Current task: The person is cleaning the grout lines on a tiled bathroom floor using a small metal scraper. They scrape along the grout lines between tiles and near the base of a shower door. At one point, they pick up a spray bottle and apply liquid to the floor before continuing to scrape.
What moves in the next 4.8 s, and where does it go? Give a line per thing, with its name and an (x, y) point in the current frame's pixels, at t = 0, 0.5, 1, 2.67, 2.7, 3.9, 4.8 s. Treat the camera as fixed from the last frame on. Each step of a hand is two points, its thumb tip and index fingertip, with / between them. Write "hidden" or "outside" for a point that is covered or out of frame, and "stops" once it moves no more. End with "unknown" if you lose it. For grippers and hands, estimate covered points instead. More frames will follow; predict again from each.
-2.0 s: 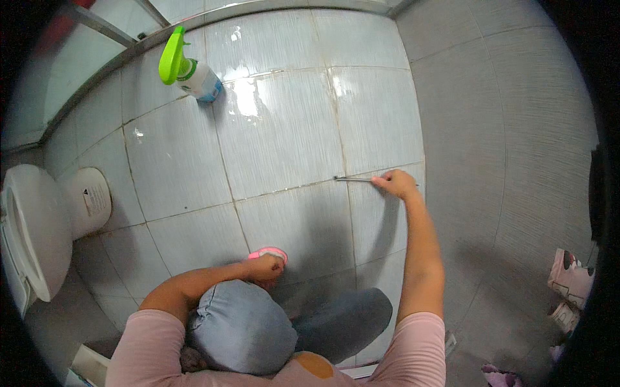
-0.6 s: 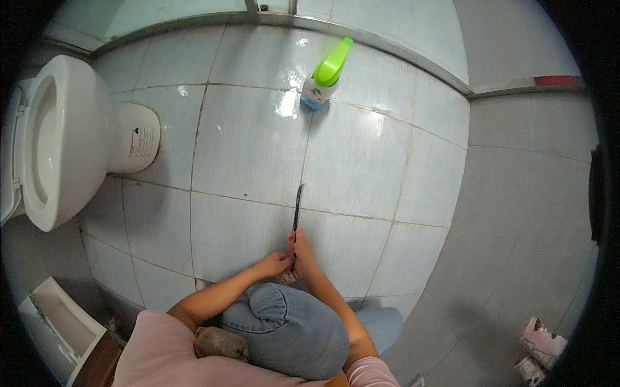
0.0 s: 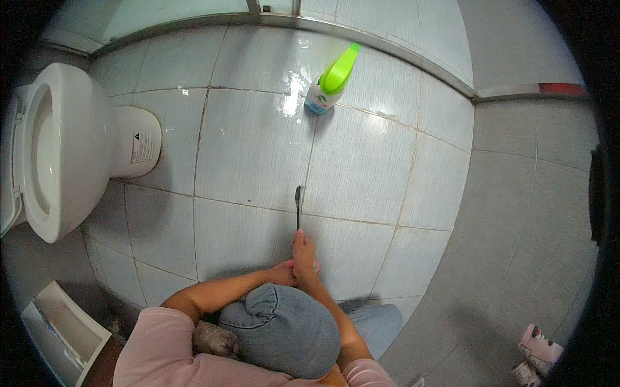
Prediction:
thin black grout scraper brush: (298, 219) (313, 198) (317, 170) (380, 260) (378, 267) (364, 282) (356, 315)
left hand: (305, 275)/(306, 277) (309, 276)/(305, 281) (306, 277)/(303, 282) (316, 291)/(312, 285) (314, 291)/(310, 286) (317, 291)/(315, 287) (337, 360)/(335, 357)
right hand: (302, 222)/(296, 236) (314, 207)/(309, 221) (316, 182)/(309, 196) (383, 269)/(374, 278) (381, 274)/(372, 284) (363, 289)/(357, 294) (357, 322)/(355, 326)

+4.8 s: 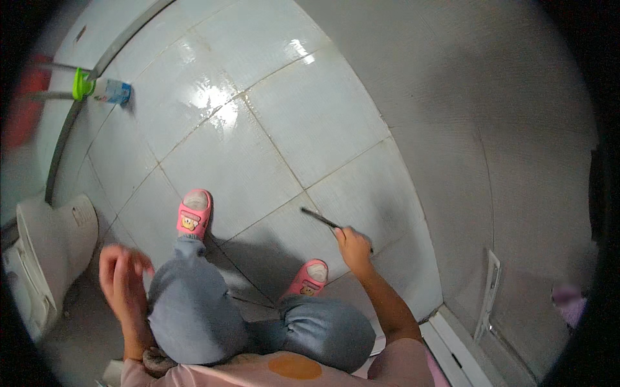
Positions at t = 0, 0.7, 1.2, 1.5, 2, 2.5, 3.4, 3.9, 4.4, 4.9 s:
thin black grout scraper brush: (331, 224) (332, 182) (302, 199) (340, 193) (310, 211) (297, 195) (302, 194) (289, 203) (291, 199) (329, 198)
left hand: (118, 257)/(126, 257) (218, 364)/(215, 363) (195, 348)/(196, 348) (187, 362)/(184, 358) (270, 246)/(264, 230) (261, 223)/(260, 222) (268, 226)/(269, 223) (252, 233)/(260, 228) (254, 234)/(253, 233) (306, 253)/(302, 247)
right hand: (338, 231)/(345, 238) (328, 187)/(342, 181) (309, 198)/(322, 192) (341, 207)/(338, 218) (298, 212)/(290, 219) (278, 197)/(274, 208) (287, 197)/(283, 208) (273, 204)/(272, 213) (275, 201)/(273, 210) (324, 207)/(323, 210)

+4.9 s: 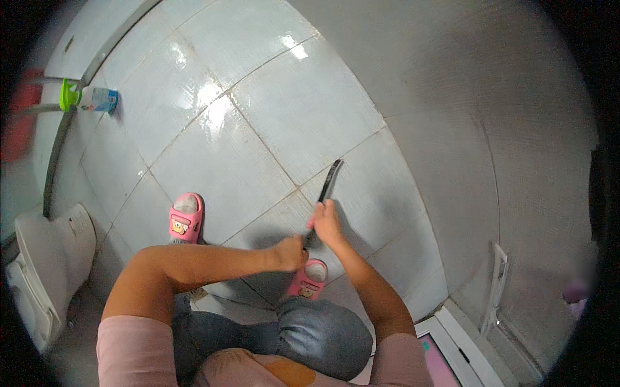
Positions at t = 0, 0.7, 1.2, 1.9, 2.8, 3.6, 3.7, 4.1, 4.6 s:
thin black grout scraper brush: (323, 195) (309, 200) (346, 237) (343, 244) (358, 267) (342, 239) (349, 245) (356, 248) (343, 249)
left hand: (301, 253)/(297, 247) (312, 301)/(317, 291) (305, 300)/(311, 297) (302, 301)/(309, 296) (294, 299)/(300, 291) (298, 299)/(304, 295) (301, 299)/(308, 292) (297, 298)/(306, 291) (295, 295)/(300, 289)
right hand: (318, 204)/(317, 208) (318, 211)/(323, 211) (350, 247)/(353, 249) (351, 254)/(352, 255) (361, 281)/(362, 280) (346, 250)/(349, 248) (353, 258)/(355, 253) (357, 263)/(352, 264) (350, 258)/(346, 261)

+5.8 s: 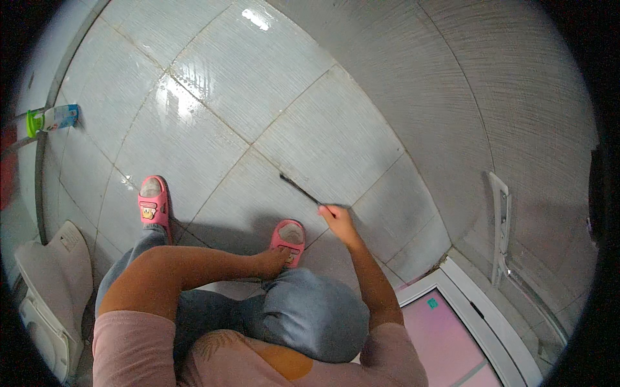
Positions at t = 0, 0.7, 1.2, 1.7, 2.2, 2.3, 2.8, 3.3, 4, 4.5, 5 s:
thin black grout scraper brush: (312, 198) (315, 203) (329, 212) (318, 204) (309, 156) (336, 130) (327, 116) (309, 125) (283, 134) (276, 144) (332, 110)
left hand: (282, 268)/(293, 255) (281, 268)/(292, 257) (282, 269)/(289, 257) (279, 268)/(288, 259) (283, 270)/(289, 267) (273, 266)/(278, 264) (273, 267)/(275, 259) (189, 228)/(194, 222) (176, 232)/(186, 228) stops
right hand: (322, 208)/(321, 212) (324, 213)/(324, 217) (340, 221)/(338, 227) (328, 215)/(327, 219) (317, 172)/(316, 175) (338, 144)/(334, 145) (330, 132)/(332, 134) (305, 128)/(297, 134) (270, 143)/(268, 150) (257, 159)/(254, 167) (331, 126)/(332, 138)

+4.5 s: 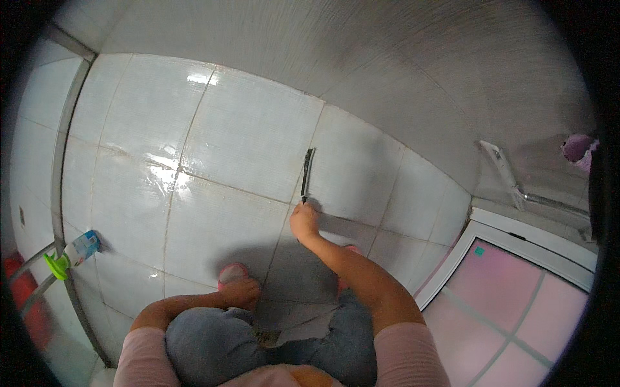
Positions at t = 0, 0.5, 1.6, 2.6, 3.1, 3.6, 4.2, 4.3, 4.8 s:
thin black grout scraper brush: (305, 190) (342, 143) (418, 164) (324, 107) (330, 114) (346, 123) (392, 139) (414, 156) (414, 158)
left hand: (253, 302)/(258, 294) (253, 301)/(258, 295) (228, 292)/(231, 290) (222, 328)/(223, 329) (220, 329)/(220, 329) (223, 319)/(224, 316) (339, 375)/(337, 366) (342, 379)/(348, 364) (352, 348)/(355, 335)
right hand: (296, 209)/(296, 217) (348, 157)/(350, 165) (424, 174)/(424, 173) (334, 116)/(341, 120) (341, 130)/(346, 131) (354, 134)/(358, 135) (403, 150)/(405, 149) (423, 165)/(423, 165) (421, 168)/(421, 168)

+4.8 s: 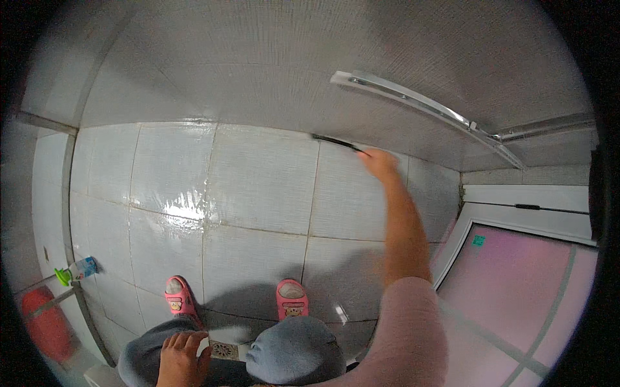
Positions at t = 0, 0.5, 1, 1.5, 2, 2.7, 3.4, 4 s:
thin black grout scraper brush: (351, 146) (378, 165) (320, 157) (354, 150) (396, 155) (429, 176) (455, 192) (455, 192)
left hand: (208, 354)/(208, 341) (229, 346)/(230, 334) (308, 370)/(320, 361) (353, 348)/(369, 346) (355, 334)/(366, 327) (389, 322)/(393, 315) (384, 316)/(391, 311) (377, 321)/(382, 315)
right hand: (361, 155)/(365, 156) (383, 175)/(386, 179) (310, 160)/(304, 159) (349, 146)/(342, 149) (382, 150)/(379, 151) (425, 178)/(426, 180) (451, 200)/(447, 204) (451, 199)/(448, 200)

